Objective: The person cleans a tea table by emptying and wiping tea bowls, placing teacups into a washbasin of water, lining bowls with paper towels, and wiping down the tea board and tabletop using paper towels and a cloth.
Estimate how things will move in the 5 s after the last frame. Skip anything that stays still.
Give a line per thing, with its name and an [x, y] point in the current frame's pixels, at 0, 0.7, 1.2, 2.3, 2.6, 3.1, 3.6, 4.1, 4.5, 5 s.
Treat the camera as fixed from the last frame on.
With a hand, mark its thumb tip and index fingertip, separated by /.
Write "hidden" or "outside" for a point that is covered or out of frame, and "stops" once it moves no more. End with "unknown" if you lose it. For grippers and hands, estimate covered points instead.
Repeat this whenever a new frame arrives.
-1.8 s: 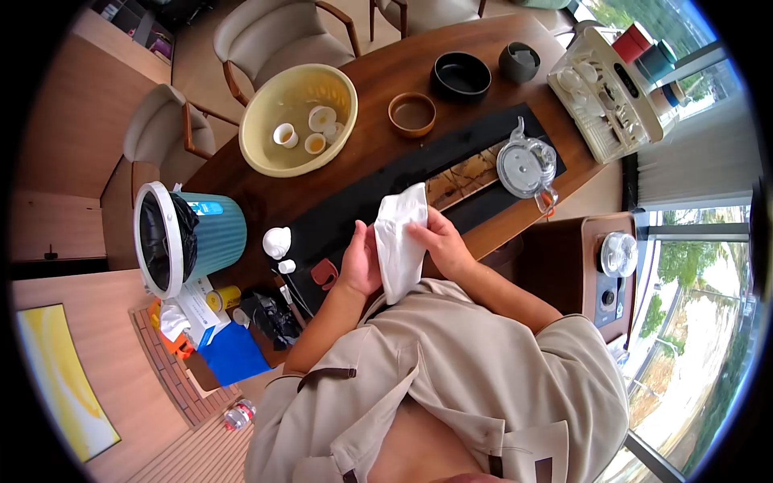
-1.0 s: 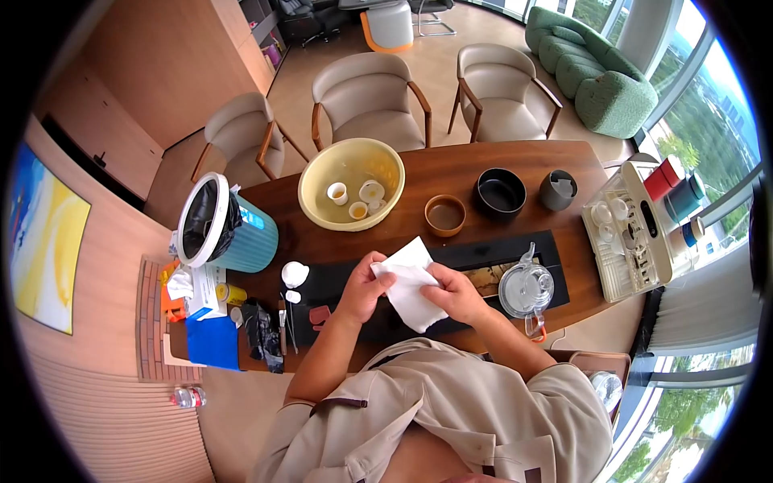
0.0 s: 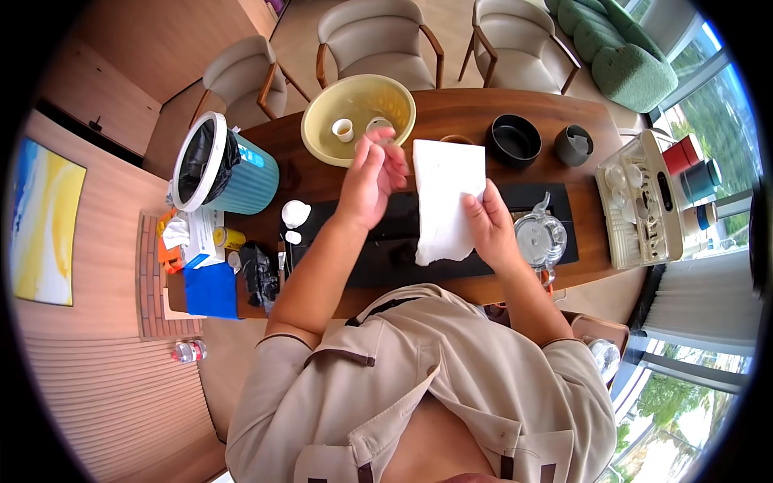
white paper towel: [448, 200] [439, 216] [436, 217] [441, 223] [442, 230] [421, 219] [428, 228] [417, 234] [416, 213] [423, 218]
left hand: [385, 153]/[407, 151] [408, 204]/[415, 209] [414, 209]/[426, 205] [371, 218]/[385, 214] [397, 229]/[405, 217] [366, 232]/[362, 222] [412, 241]/[423, 202] [394, 189]/[429, 201] [421, 222]/[428, 199] [401, 213]/[420, 193]
right hand: [459, 199]/[456, 196] [455, 197]/[448, 193] [453, 196]/[452, 187] [458, 205]/[453, 197] [466, 210]/[460, 202] [465, 201]/[467, 195] [430, 193]/[428, 185] [440, 206]/[430, 198] [445, 201]/[444, 198] [445, 202]/[446, 202]

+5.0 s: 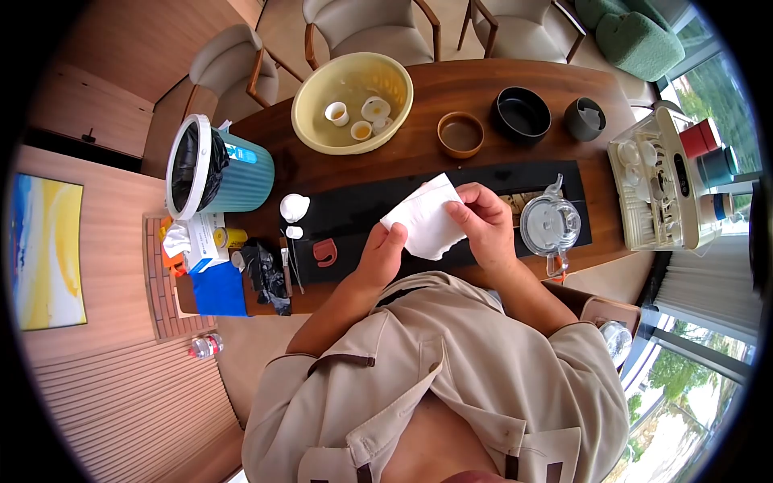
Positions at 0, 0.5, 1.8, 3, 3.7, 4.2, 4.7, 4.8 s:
white paper towel: [426, 217] [429, 212] [452, 185] [455, 132] stops
white paper towel: [176, 239] [176, 239] [176, 239] [176, 239] [176, 239] [181, 234] [117, 211] [204, 165]
left hand: [400, 222]/[421, 193] [381, 198]/[416, 184] [438, 171]/[432, 162] [467, 141]/[458, 141] [247, 183]/[238, 187] [166, 230]/[163, 236] [111, 215]/[113, 210] [177, 182]/[178, 171]
right hand: [449, 205]/[451, 204] [439, 220]/[433, 205] [464, 172]/[465, 163] [468, 122]/[469, 120] [493, 140]/[489, 129] [421, 203]/[421, 195] [401, 218]/[400, 207] [391, 219]/[397, 183]

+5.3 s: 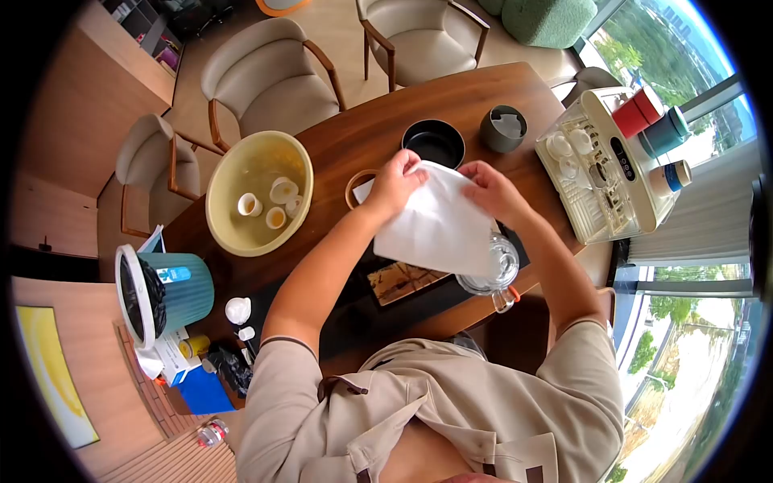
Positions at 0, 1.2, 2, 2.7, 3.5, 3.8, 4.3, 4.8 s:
white paper towel: [435, 223] [422, 152] [433, 146] stops
teal trash bin with white rim and black liner: [163, 293] [163, 293] [161, 288] [187, 470] [292, 408] [291, 405] [291, 398] [290, 391]
brown cloth: [223, 262] [223, 262] [223, 262] [223, 262] [216, 252] [198, 276] [215, 236] [212, 245]
left hand: [424, 172]/[418, 167] [383, 183]/[377, 168] [142, 324]/[149, 324] outside [309, 412]/[312, 410] [316, 382]/[318, 378] [329, 385]/[331, 384] [234, 385]/[214, 380]
right hand: [461, 189]/[459, 178] [428, 158]/[421, 138] [424, 183]/[426, 167] [206, 311]/[196, 299] [221, 266]/[210, 266] [208, 283]/[198, 286] [210, 248]/[205, 230] [245, 407]/[240, 403]

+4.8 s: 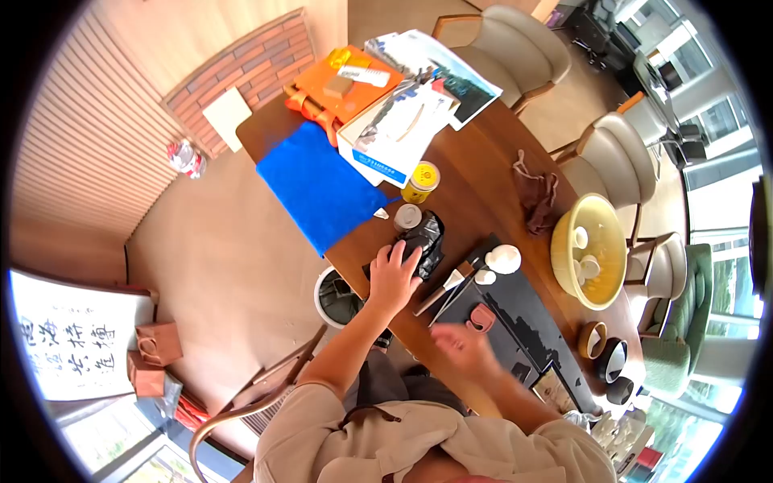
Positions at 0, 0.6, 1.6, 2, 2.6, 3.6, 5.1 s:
roll of black trash bags: [420, 245] [432, 355] [505, 424] [523, 425] [511, 435] [487, 455] [352, 187]
single black trash bag: hidden hidden hidden hidden outside outside [523, 447]
left hand: [414, 278]/[417, 249] [440, 413]/[454, 379] [517, 449]/[530, 426] [501, 473]/[519, 437] [550, 442]/[539, 458] outside/[508, 464] [363, 205]/[345, 177]
right hand: [444, 340]/[441, 326] [473, 444]/[484, 406] [511, 445]/[536, 432] [573, 443]/[571, 435] outside [524, 482]/[526, 482] [513, 400]/[516, 394]

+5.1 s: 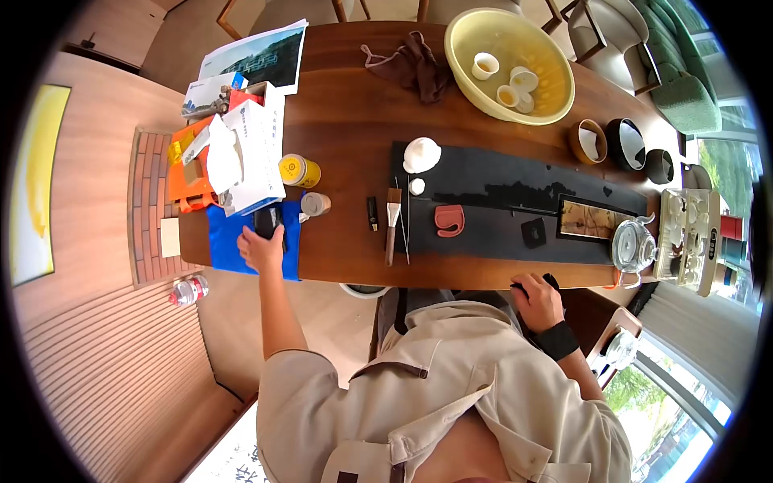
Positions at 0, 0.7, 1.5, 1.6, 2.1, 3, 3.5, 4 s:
brown cloth: [413, 66] [413, 66] [413, 66] [413, 66] [413, 66] [374, 140] [359, 196] [359, 230]
single black trash bag: [556, 332] [535, 330] [522, 300] [518, 304] [529, 317] [546, 348] [545, 337] [545, 331]
small black lighter: [372, 214] [372, 214] [217, 231] [201, 201] [190, 165] hidden hidden hidden
left hand: [279, 230]/[250, 227] [390, 120]/[400, 106] [228, 236]/[224, 242] [210, 209]/[206, 213] [211, 209]/[208, 203] [379, 148]/[390, 128] [373, 192]/[375, 175] [330, 200]/[306, 202]
right hand: [516, 289]/[516, 282] [502, 290]/[503, 275] [475, 271]/[471, 259] [469, 274]/[465, 262] [489, 281]/[488, 270] [516, 307]/[518, 296] [500, 306]/[498, 293] [497, 304]/[495, 290]

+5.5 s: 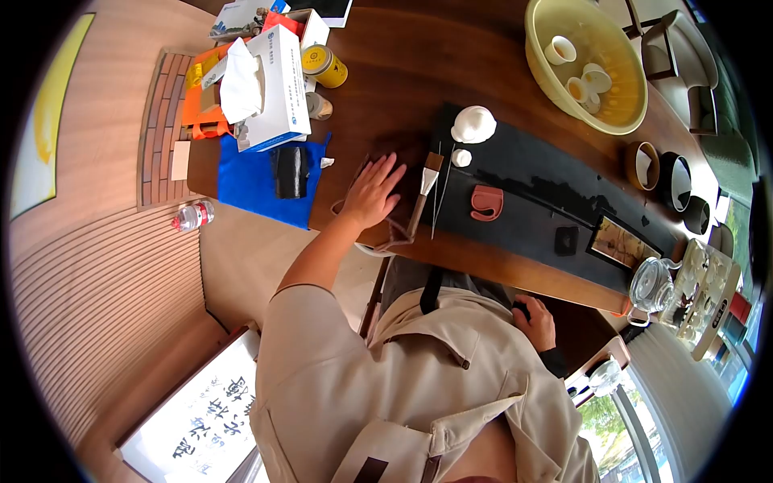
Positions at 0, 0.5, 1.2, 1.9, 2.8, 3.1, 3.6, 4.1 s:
brown cloth: [384, 211] [387, 131] [540, 283] [533, 280] [451, 53] [506, 54] [584, 120] [443, 8]
single black trash bag: [550, 357] [546, 367] [582, 382] [589, 373] [602, 159] [659, 189] [677, 251] [667, 255]
yellow washbasin with teacups: [586, 64] [586, 64] [586, 64] [586, 64] [587, 62] [641, 78] [682, 134] [683, 140]
left hand: [396, 190]/[404, 161] [405, 139]/[407, 111] [545, 307]/[554, 297] [525, 296]/[529, 293] [466, 50]/[457, 41] [532, 61]/[525, 39] [583, 152]/[597, 141] [478, 3]/outside
right hand: [517, 310]/[520, 295] [514, 318]/[516, 304] [559, 344]/[561, 332] [577, 329]/[581, 320] [614, 118]/[607, 119] [673, 145]/[665, 141] [698, 211]/[689, 202] [691, 221]/[683, 213]

